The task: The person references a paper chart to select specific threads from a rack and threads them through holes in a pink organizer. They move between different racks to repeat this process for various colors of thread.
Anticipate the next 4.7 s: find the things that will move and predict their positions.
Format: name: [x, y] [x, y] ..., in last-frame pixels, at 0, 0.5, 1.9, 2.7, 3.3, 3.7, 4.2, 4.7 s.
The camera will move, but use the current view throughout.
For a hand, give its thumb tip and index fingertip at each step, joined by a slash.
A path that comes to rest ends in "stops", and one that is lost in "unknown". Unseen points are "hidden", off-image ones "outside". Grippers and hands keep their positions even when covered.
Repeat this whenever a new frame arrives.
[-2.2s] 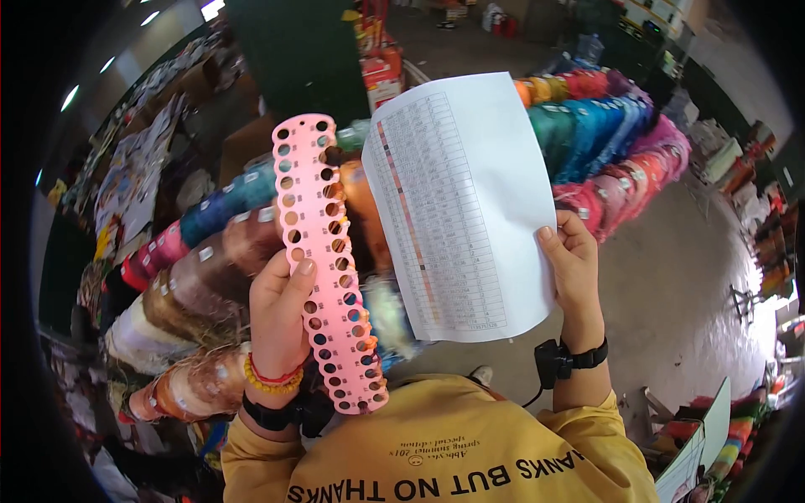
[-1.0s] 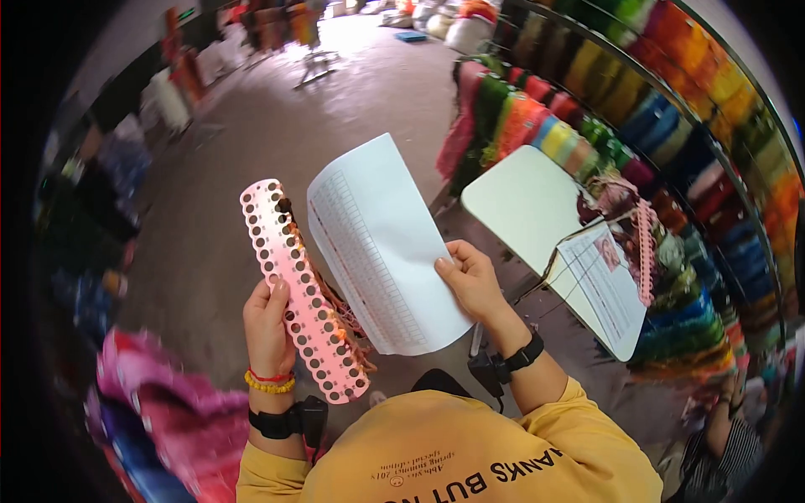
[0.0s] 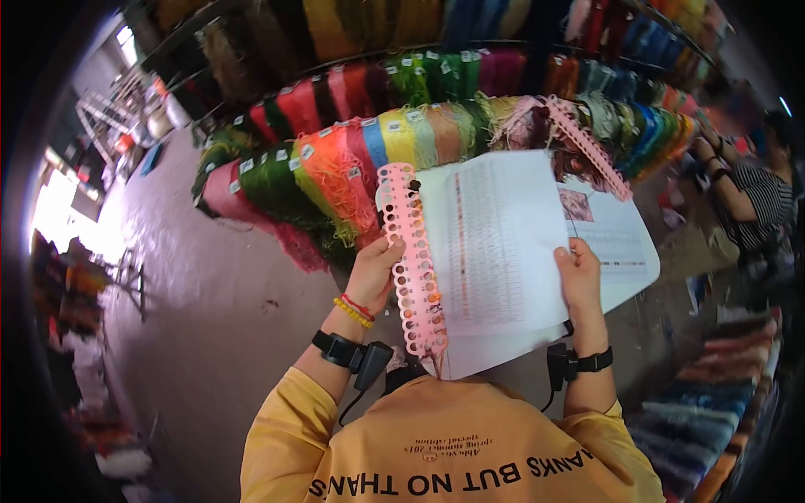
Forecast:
pink thread organizer with holes: [414, 260] [418, 249] [402, 246] stops
paper color chart: [503, 244] [506, 268] [480, 267] [484, 257] stops
coral orange thread strand: hidden hidden hidden hidden hidden hidden [297, 141] [272, 110]
left hand: [402, 241]/[413, 239] [408, 225]/[418, 229] [342, 322]/[351, 317] [271, 156]/[270, 148] [281, 154]/[278, 137] [280, 154]/[278, 139] [289, 147]/[285, 129] [298, 152]/[301, 135]
right hand: [557, 250]/[554, 247] [544, 290]/[547, 288] [479, 292]/[484, 284] [298, 170]/[305, 168] [300, 145]/[307, 142] [301, 132]/[309, 132] [300, 134]/[306, 130] [285, 85]/[288, 94]

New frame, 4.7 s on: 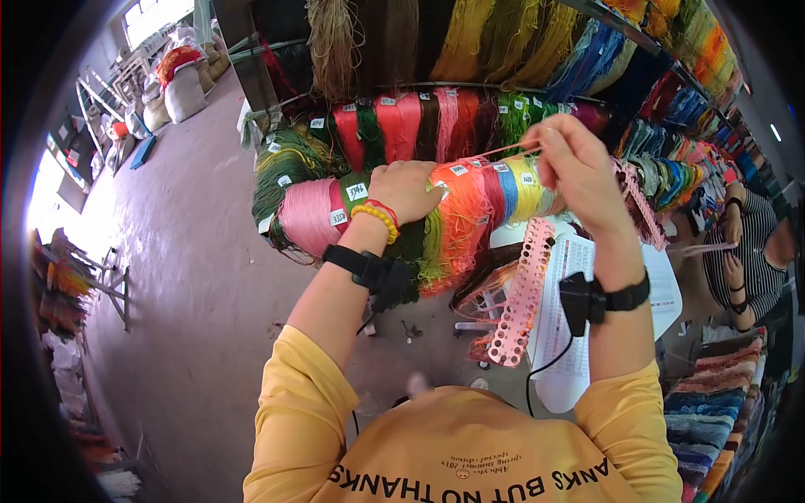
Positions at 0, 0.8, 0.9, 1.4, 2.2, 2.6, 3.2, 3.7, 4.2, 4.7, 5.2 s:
pink thread organizer with holes: [526, 292] [526, 292] [526, 292] [526, 292] [526, 292] [526, 292] [530, 315] [513, 322] [512, 328] [503, 336] [498, 333]
coral orange thread strand: [501, 150] [685, 374] [662, 393] [655, 354] [613, 420] hidden hidden hidden hidden hidden hidden
coral orange thread strand: hidden [443, 154] [445, 161] [236, 387] [488, 359] hidden hidden hidden hidden hidden hidden
left hand: [439, 189]/[433, 166] [426, 132]/[428, 140] [409, 135]/[413, 144] [168, 475]/[174, 481] [464, 324]/[477, 331] [501, 305]/[500, 305] [528, 297]/[527, 294] [533, 250]/[530, 245] [522, 244]/[525, 242] [510, 246]/[511, 248] [506, 251]/[508, 255]
right hand: [543, 133]/[532, 142] [785, 358]/[783, 350] [765, 327]/[759, 324] [704, 346]/[700, 351] [655, 402]/[650, 415] [628, 317]/[624, 315] [552, 296]/[551, 298] [558, 257]/[555, 255] [533, 241]/[537, 244] [528, 255]/[531, 255] [528, 257]/[529, 257]

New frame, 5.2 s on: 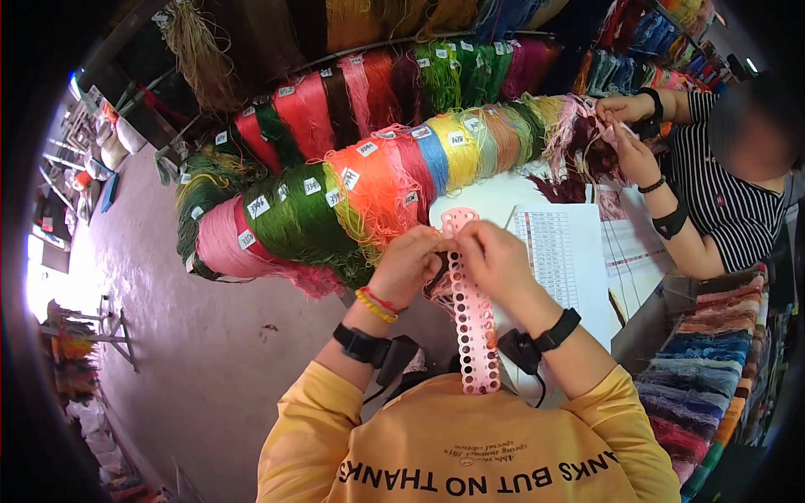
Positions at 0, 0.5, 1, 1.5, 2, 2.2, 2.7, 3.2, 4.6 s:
pink thread organizer with holes: [473, 303] [469, 303] [437, 327] [437, 327] [437, 327] [437, 327] [437, 327] [442, 321] [374, 423]
coral orange thread strand: hidden hidden [389, 302] [506, 258] [493, 421] [444, 454] [433, 379] [440, 361] [454, 453]
left hand: [437, 234]/[441, 238] [206, 283]/[214, 302] [339, 301]/[389, 265] [380, 271]/[391, 262] [371, 380]/[374, 381] [390, 411]/[392, 412] [411, 454]/[401, 446] [378, 433]/[371, 426] [315, 391]/[316, 376]
right hand: [464, 238]/[465, 236] [458, 270]/[468, 244] [397, 309]/[405, 298] [657, 258]/[650, 277] [586, 496]/[584, 489] [477, 496]/[473, 490] [444, 384]/[447, 386] [438, 340]/[442, 344] [495, 453]/[495, 451]

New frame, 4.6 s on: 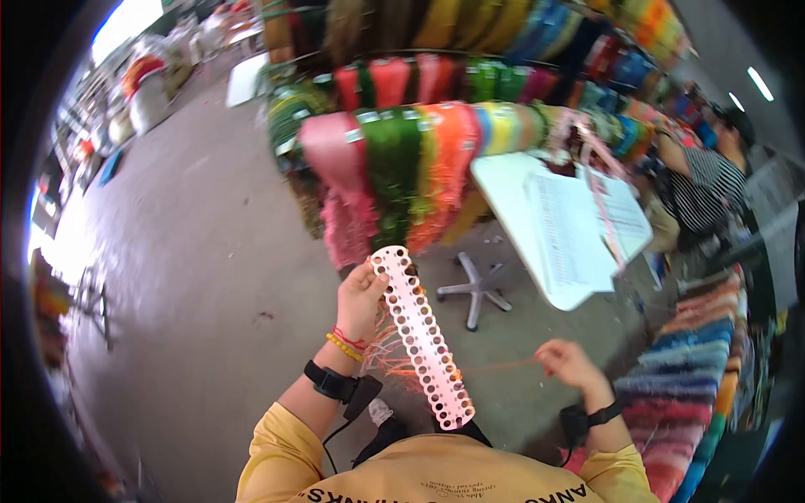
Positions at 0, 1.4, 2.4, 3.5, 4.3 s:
pink thread organizer with holes: [423, 337] [537, 258] [529, 244] [516, 206] [527, 173]
coral orange thread strand: [501, 366] [598, 236] [593, 235] [543, 204] [396, 149]
left hand: [385, 274]/[386, 263] [527, 193]/[526, 192] [520, 184]/[522, 184] [511, 155]/[513, 158] [264, 154]/[262, 171]
right hand: [542, 355]/[539, 357] [536, 187]/[537, 190] [531, 196]/[527, 204] [505, 175]/[492, 174] [537, 115]/[536, 123]

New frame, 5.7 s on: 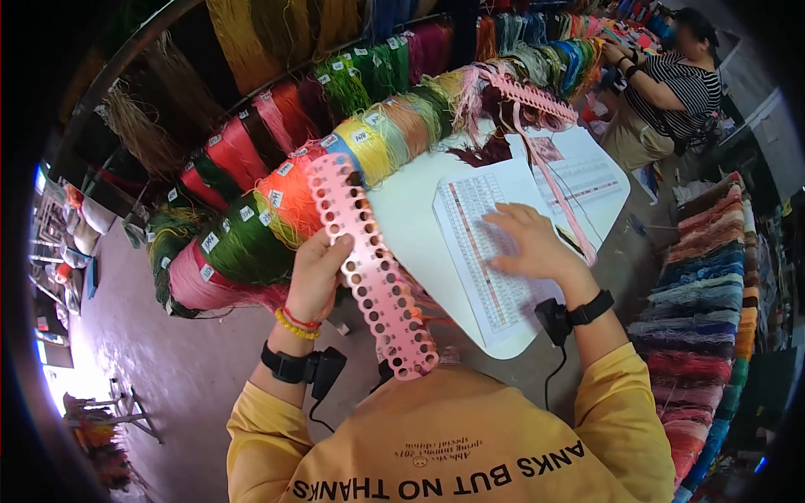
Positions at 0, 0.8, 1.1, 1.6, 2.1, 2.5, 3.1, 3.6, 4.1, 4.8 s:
pink thread organizer with holes: [370, 268] [438, 255] [439, 239] [437, 241] [433, 249] stops
paper color chart: [494, 249] [512, 241] [509, 233] stops
coral orange thread strand: hidden hidden hidden hidden hidden hidden hidden hidden [245, 187] [169, 140]
left hand: [349, 237]/[357, 235] [432, 221]/[429, 229] [432, 208]/[432, 215] [428, 209]/[409, 207] [425, 218]/[425, 204] [424, 223]/[425, 205] [419, 231]/[411, 200] [404, 221]/[397, 196] [389, 222]/[383, 201] [415, 233]/[406, 204]
right hand: [498, 262]/[491, 218] [498, 256]/[516, 223] [499, 255]/[516, 223] [527, 281]/[525, 274] [520, 300]/[511, 291] [521, 305]/[510, 294] [335, 218]/[336, 210] [271, 191]/[277, 188] [250, 179]/[258, 176] unknown

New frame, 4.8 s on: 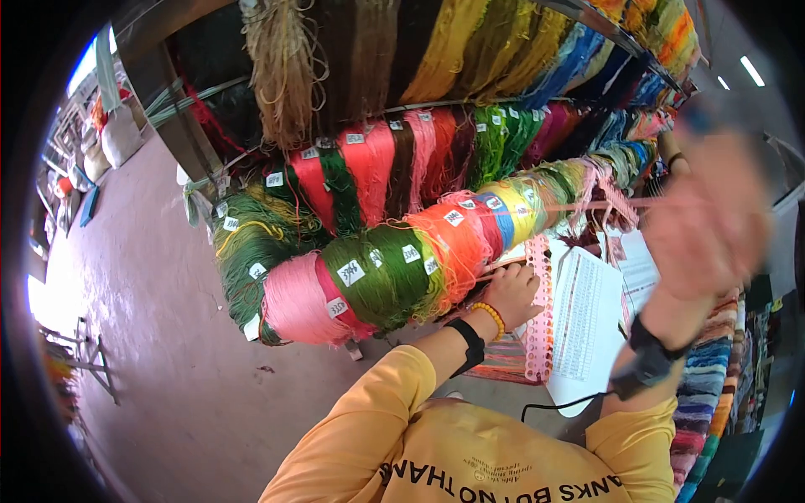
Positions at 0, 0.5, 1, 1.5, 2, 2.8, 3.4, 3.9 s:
pink thread organizer with holes: [540, 309] [539, 308] [531, 316] [537, 324] [544, 326] [534, 326] stops
coral orange thread strand: [572, 207] [600, 287] [605, 308] [606, 309] [609, 311] [466, 275] hidden hidden
left hand: [540, 309]/[536, 281] [539, 285]/[534, 268] [530, 257]/[524, 258] [540, 261]/[541, 258] [556, 247]/[561, 251] [370, 278]/[367, 271] [526, 376]/[521, 378] [437, 357]/[409, 347]
right hand: [763, 176]/[760, 207] [772, 393]/[772, 385] [550, 267]/[546, 264] [553, 258]/[554, 260] [550, 266]/[551, 265] [540, 279]/[553, 264] [625, 317]/[616, 308] [674, 478]/[674, 472]

